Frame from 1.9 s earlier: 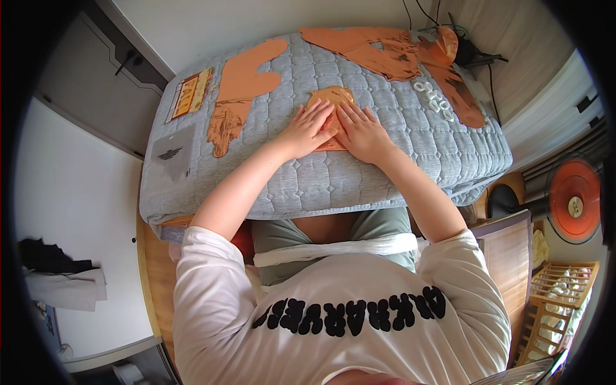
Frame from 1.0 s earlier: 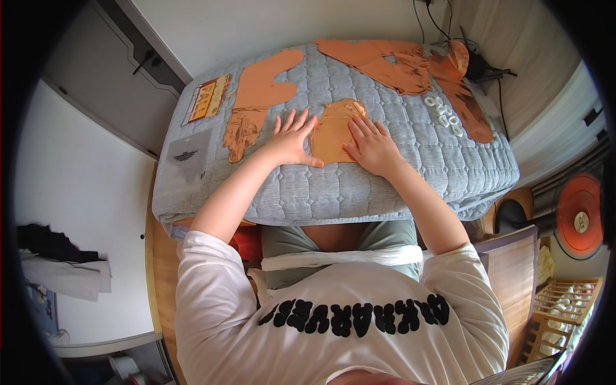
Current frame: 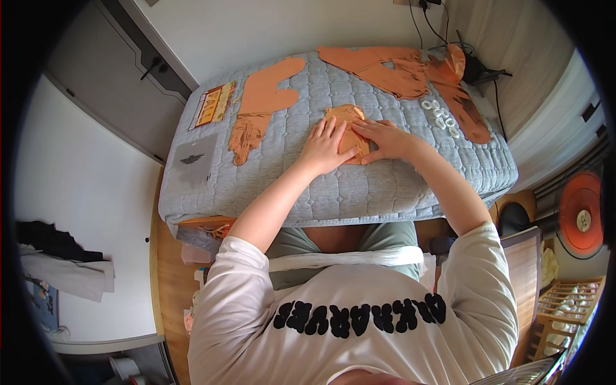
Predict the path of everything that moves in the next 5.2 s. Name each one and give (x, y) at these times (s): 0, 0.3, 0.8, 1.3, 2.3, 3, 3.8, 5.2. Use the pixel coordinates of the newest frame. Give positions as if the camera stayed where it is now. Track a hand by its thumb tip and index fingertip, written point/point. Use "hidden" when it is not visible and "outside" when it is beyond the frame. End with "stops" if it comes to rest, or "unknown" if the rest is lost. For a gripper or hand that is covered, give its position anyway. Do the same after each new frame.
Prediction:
folded copper foil balloon: (348, 135) (334, 132) (339, 131) (329, 132) (343, 130) (343, 131) (340, 156) (345, 151)
left hand: (356, 151)/(340, 121) (320, 121)/(308, 105) outside outside (294, 244)/(297, 209) (337, 161)/(332, 137) (353, 199)/(348, 163) (351, 165)/(352, 134)
right hand: (364, 165)/(354, 125) (358, 163)/(347, 118) (362, 151)/(356, 109) (328, 131)/(325, 116) (313, 142)/(325, 120) (341, 125)/(343, 107) (369, 171)/(359, 148) (374, 168)/(366, 162)

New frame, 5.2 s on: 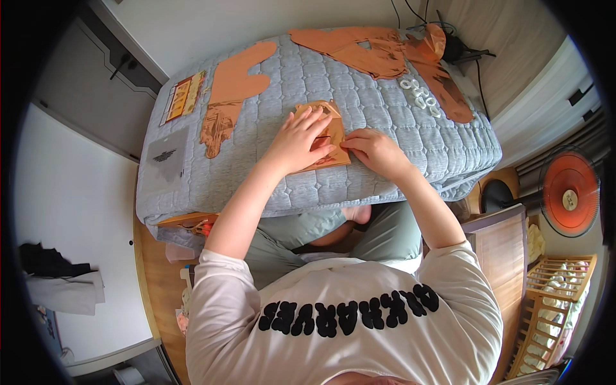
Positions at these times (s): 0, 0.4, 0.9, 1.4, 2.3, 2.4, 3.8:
folded copper foil balloon: (322, 136) (323, 137) (323, 136) (321, 137) (317, 137) (317, 136) (327, 150)
left hand: (329, 149)/(329, 117) (330, 153)/(330, 119) (334, 169)/(328, 120) (311, 169)/(308, 122) (324, 183)/(324, 136) (327, 184)/(327, 139) (316, 130)/(318, 111)
right hand: (354, 151)/(345, 145) (355, 173)/(347, 162) (345, 159)/(338, 132) (345, 170)/(335, 123) (348, 171)/(336, 123) (348, 171)/(336, 123) (347, 143)/(349, 121)

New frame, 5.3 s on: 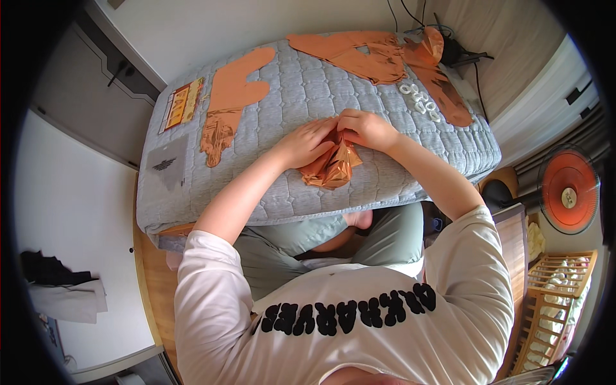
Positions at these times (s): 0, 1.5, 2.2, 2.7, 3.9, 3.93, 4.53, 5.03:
right hand: (345, 136)/(341, 130) (355, 178)/(342, 160) (360, 152)/(346, 138) (351, 144)/(340, 133) (349, 142)/(338, 135) (350, 143)/(339, 135) (353, 144)/(344, 136) (350, 140)/(344, 135)

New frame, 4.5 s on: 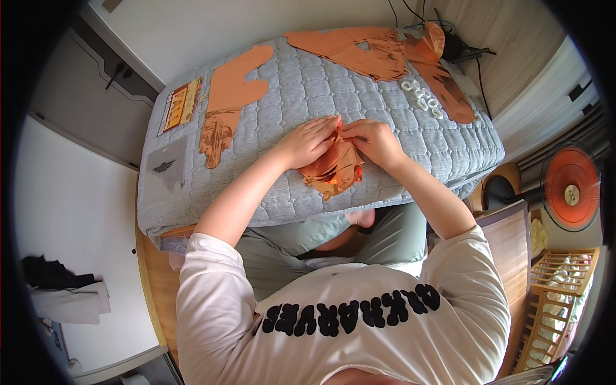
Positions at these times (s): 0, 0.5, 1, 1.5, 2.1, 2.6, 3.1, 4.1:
right hand: (354, 142)/(345, 134) (351, 138)/(345, 133) (349, 141)/(340, 134) (350, 142)/(340, 137) (352, 146)/(344, 140) (354, 158)/(344, 150) (357, 168)/(350, 159) (344, 148)/(343, 145)

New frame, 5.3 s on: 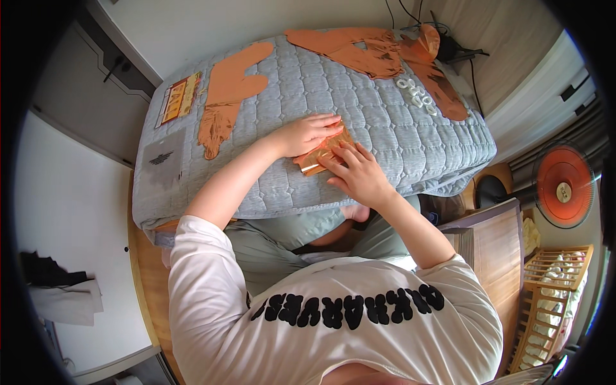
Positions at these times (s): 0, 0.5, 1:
left hand: (320, 139)/(341, 130) (314, 140)/(318, 121) (311, 131)/(311, 111)
right hand: (332, 179)/(324, 159) (332, 157)/(329, 148) (333, 155)/(330, 142)

